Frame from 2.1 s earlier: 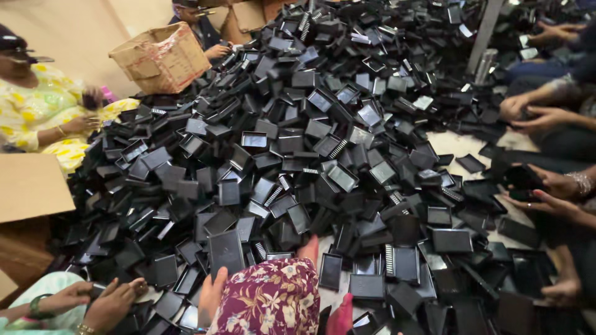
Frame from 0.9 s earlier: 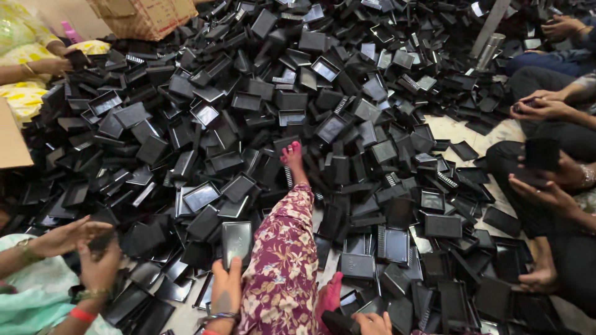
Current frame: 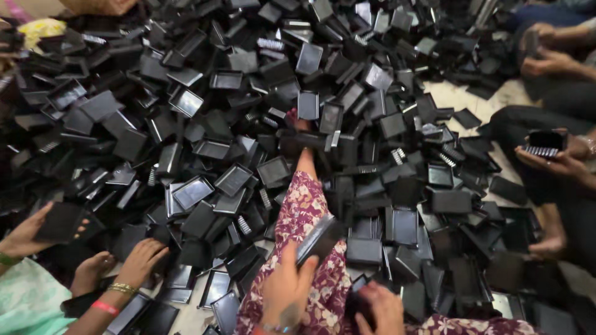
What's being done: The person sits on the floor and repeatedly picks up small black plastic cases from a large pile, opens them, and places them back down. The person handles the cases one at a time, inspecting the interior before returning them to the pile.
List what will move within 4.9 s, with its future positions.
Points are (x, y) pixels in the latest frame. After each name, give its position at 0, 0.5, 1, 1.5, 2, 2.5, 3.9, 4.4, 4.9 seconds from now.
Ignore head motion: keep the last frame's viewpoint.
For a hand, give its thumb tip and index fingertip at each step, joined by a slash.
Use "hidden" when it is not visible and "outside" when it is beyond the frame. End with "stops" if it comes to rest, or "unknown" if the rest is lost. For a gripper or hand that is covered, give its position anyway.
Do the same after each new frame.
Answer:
black plastic case tray: (319, 242) (368, 248) (363, 247) stops
black ribbed plastic case: (360, 302) (426, 268) (413, 282) (395, 285) (393, 273) (393, 283) (392, 274) (393, 292) (388, 287)
black plastic case half: hidden hidden hidden hidden hidden hidden hidden (318, 112) (308, 124)
left hand: (313, 264)/(300, 249) (379, 258)/(367, 240) (383, 263)/(361, 239) (317, 206)/(295, 186) (313, 207)/(289, 174) (312, 206)/(289, 175) (303, 137)/(296, 137) (329, 108)/(314, 107) (310, 116)/(307, 116)
right hand: (359, 310)/(369, 285) (435, 250)/(416, 246) (408, 264)/(399, 280) (395, 259)/(385, 274) (391, 247)/(380, 263) (394, 250)/(383, 267) (388, 249)/(375, 275) (386, 265)/(375, 289) (388, 255)/(376, 278)

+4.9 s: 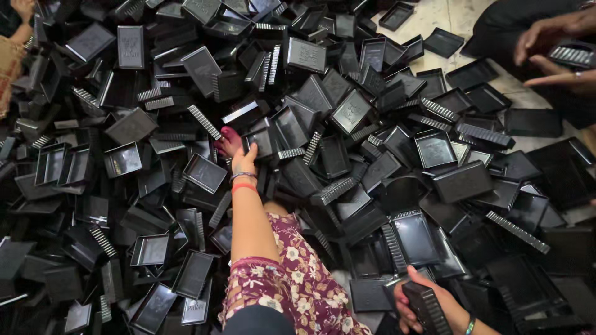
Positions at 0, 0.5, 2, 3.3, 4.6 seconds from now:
black ribbed plastic case: (426, 309) (416, 305) (417, 284) (437, 241) outside
black plastic case half: (260, 143) (260, 174) (389, 284) hidden hidden
left hand: (256, 135)/(255, 134) (256, 174)/(250, 166) (376, 285)/(383, 275) (362, 212)/(361, 216) outside
right hand: (412, 266)/(409, 303) (400, 259)/(396, 295) (412, 303)/(406, 252) (441, 246)/(430, 233) outside

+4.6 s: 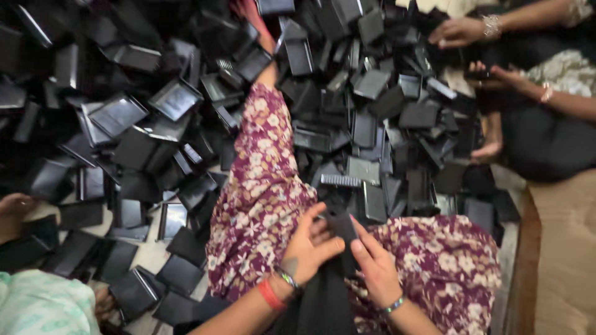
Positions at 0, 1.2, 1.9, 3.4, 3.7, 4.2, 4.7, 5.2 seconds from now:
black ribbed plastic case: hidden (295, 153) (305, 158) (333, 155) (346, 175) (340, 182) (363, 240) (363, 240)
left hand: (339, 244)/(324, 206) (275, 169)/(276, 158) (307, 178)/(294, 166) (336, 172)/(314, 139) (348, 196)/(327, 154) (323, 189)/(316, 184) (326, 166)/(322, 166) (348, 177)/(348, 179)
right hand: (356, 243)/(353, 220) (341, 194)/(334, 177) (354, 208)/(347, 190) (364, 174)/(364, 159) (353, 186)/(344, 171) (348, 183)/(348, 175) (349, 183)/(355, 168) (363, 178)/(365, 166)

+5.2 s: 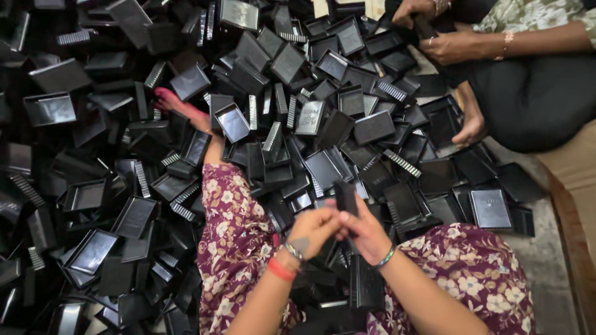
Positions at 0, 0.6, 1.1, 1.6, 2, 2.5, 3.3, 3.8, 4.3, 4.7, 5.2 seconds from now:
black ribbed plastic case: (346, 207) (335, 202) (336, 201) (352, 200) (327, 200) (330, 240) (332, 249) (369, 213) (371, 201) (374, 226) (360, 218)
left hand: (332, 216)/(334, 215) (320, 198)/(316, 185) (336, 216)/(312, 190) (345, 212)/(324, 185) (325, 207)/(306, 194) (306, 207)/(309, 220) (293, 204)/(313, 222) (362, 224)/(357, 190) (362, 214)/(359, 190) (355, 234)/(356, 197) (351, 218)/(348, 196)
right hand: (345, 212)/(346, 195) (353, 200)/(342, 188) (350, 207)/(344, 189) (361, 194)/(350, 183) (337, 220)/(338, 193) (338, 244)/(331, 229) (336, 261)/(335, 236) (381, 205)/(372, 196) (393, 209)/(385, 185) (395, 224)/(386, 195) (367, 228)/(362, 201)

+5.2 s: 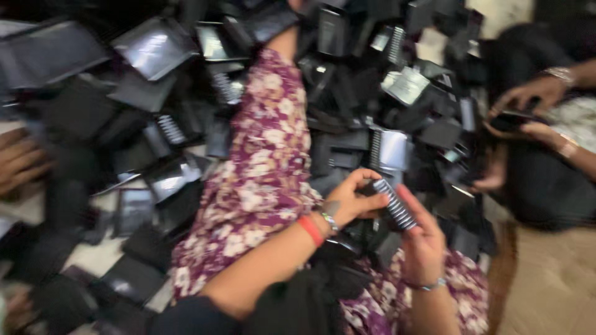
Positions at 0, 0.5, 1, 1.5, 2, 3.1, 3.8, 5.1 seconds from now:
black ribbed plastic case: (392, 205) (399, 244) hidden hidden hidden hidden hidden hidden
black plastic case half: hidden (221, 136) (211, 119) (263, 18) (279, 7) (279, 7) hidden hidden
left hand: (384, 200)/(380, 178) (353, 171)/(342, 145) (248, 147)/(231, 137) (239, 68)/(219, 39) (248, 124)/(252, 119) (252, 60)/(244, 54) (190, 200)/(182, 178) (185, 149)/(169, 128)
right hand: (407, 220)/(405, 192) (418, 224)/(399, 214) (376, 207)/(365, 194) (361, 202)/(352, 193) (346, 212)/(340, 201) (331, 220)/(324, 207) (326, 232)/(327, 208) (256, 260)/(257, 237)

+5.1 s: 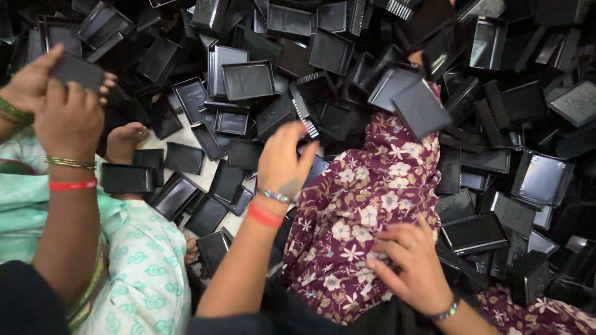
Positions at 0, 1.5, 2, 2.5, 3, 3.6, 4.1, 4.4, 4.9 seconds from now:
shallow black plastic lid: hidden (273, 202) (294, 219) (295, 222) (339, 128) hidden hidden hidden hidden
shallow black plastic lid: (214, 251) (214, 251) (214, 251) (214, 251) (214, 251) (219, 256) (281, 216) (287, 212) (298, 186)
shallow black plastic lid: hidden hidden hidden hidden hidden hidden (284, 252) (292, 250) (296, 253)
left hand: (319, 150)/(310, 131) (303, 241)/(299, 208) (316, 231)/(321, 216) (322, 221)/(324, 220) (337, 141)/(329, 105) (268, 285)/(236, 270) (308, 248)/(313, 236) (286, 223)/(261, 194) (299, 272)/(281, 248)
right hand: (365, 264)/(369, 242) (331, 190)/(325, 188) (329, 202)/(321, 195) (345, 212)/(344, 200) (432, 148)/(449, 140) (262, 251)/(240, 230) (310, 200)/(309, 193) (308, 214)/(322, 186) (302, 177)/(310, 173)

